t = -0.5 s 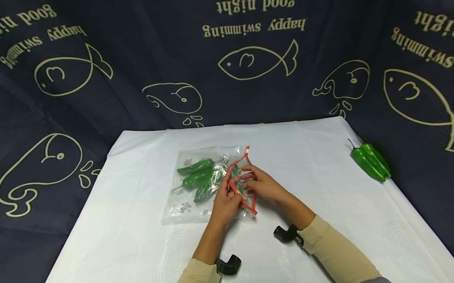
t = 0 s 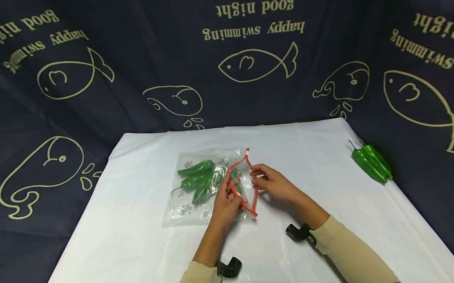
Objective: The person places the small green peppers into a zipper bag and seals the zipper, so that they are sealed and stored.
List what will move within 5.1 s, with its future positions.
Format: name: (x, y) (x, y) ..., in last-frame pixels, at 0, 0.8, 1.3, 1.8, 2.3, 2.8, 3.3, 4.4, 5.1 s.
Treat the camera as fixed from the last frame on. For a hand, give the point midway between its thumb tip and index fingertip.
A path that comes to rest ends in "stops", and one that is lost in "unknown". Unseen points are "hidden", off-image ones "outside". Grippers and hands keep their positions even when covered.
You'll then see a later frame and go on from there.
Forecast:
small green pepper: (367, 166) (366, 165) (366, 164) (365, 164) (363, 163) (362, 162) (347, 161) (293, 163) (262, 168)
right hand: (253, 176) (334, 151) (365, 152) (367, 155) (363, 158) (361, 158) (346, 149) (295, 151) (264, 157)

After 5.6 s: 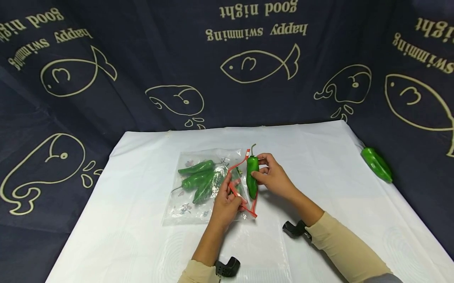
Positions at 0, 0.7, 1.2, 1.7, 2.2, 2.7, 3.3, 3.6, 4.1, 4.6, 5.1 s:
small green pepper: (253, 176) (248, 186) (248, 186) (247, 188) (247, 189) (246, 189) (245, 190) (245, 190) (241, 187) (237, 186) (236, 185)
right hand: (255, 166) (250, 176) (249, 178) (248, 180) (247, 180) (247, 180) (248, 181) (249, 179) (247, 182) (247, 183) (266, 176)

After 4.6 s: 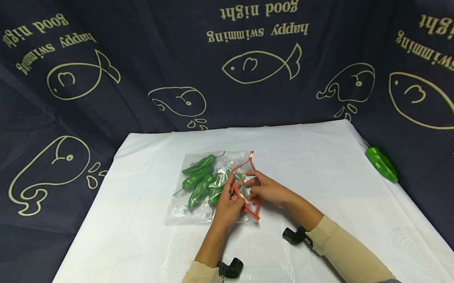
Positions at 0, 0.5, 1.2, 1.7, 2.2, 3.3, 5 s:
small green pepper: (381, 164) (381, 164) (381, 164) (381, 164) (381, 164) (375, 160) (373, 159)
right hand: (250, 184) (268, 177) (318, 167) (341, 161) (360, 158) (374, 157) (377, 157)

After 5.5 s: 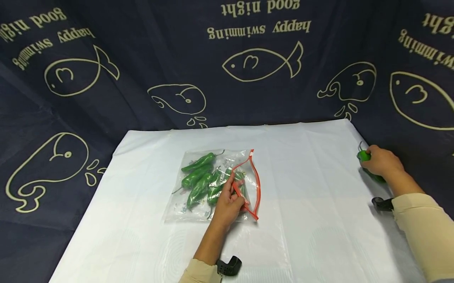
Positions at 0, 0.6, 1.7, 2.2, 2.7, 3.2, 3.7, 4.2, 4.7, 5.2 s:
small green pepper: (370, 164) (350, 163) (297, 162) (280, 167) (264, 175) (254, 180) (251, 186) (250, 189) stops
right hand: (372, 158) (351, 154) (295, 153) (279, 158) (265, 165) (256, 171) (252, 177) (251, 181) stops

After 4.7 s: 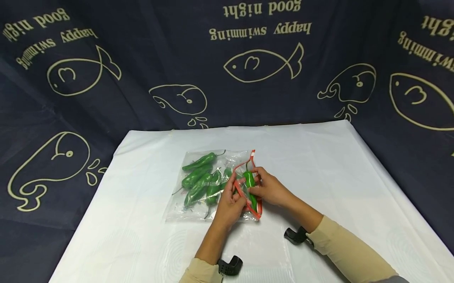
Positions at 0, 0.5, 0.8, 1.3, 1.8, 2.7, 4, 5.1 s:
left hand: (240, 186) (240, 185) (241, 185) (241, 186) (243, 187) (250, 191) (251, 192) (252, 145)
right hand: (250, 181) (250, 180) (250, 180) (249, 181) (252, 178) (256, 159) stops

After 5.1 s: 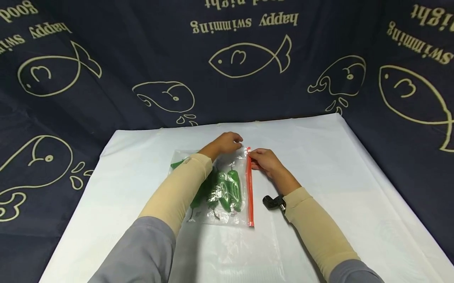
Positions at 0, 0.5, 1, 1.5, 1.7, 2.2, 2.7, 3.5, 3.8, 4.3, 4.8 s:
right hand: (248, 155) (248, 154) (246, 153) (245, 152) (245, 153) (244, 154) (243, 153) (243, 163) (243, 169) (244, 178) (247, 190)

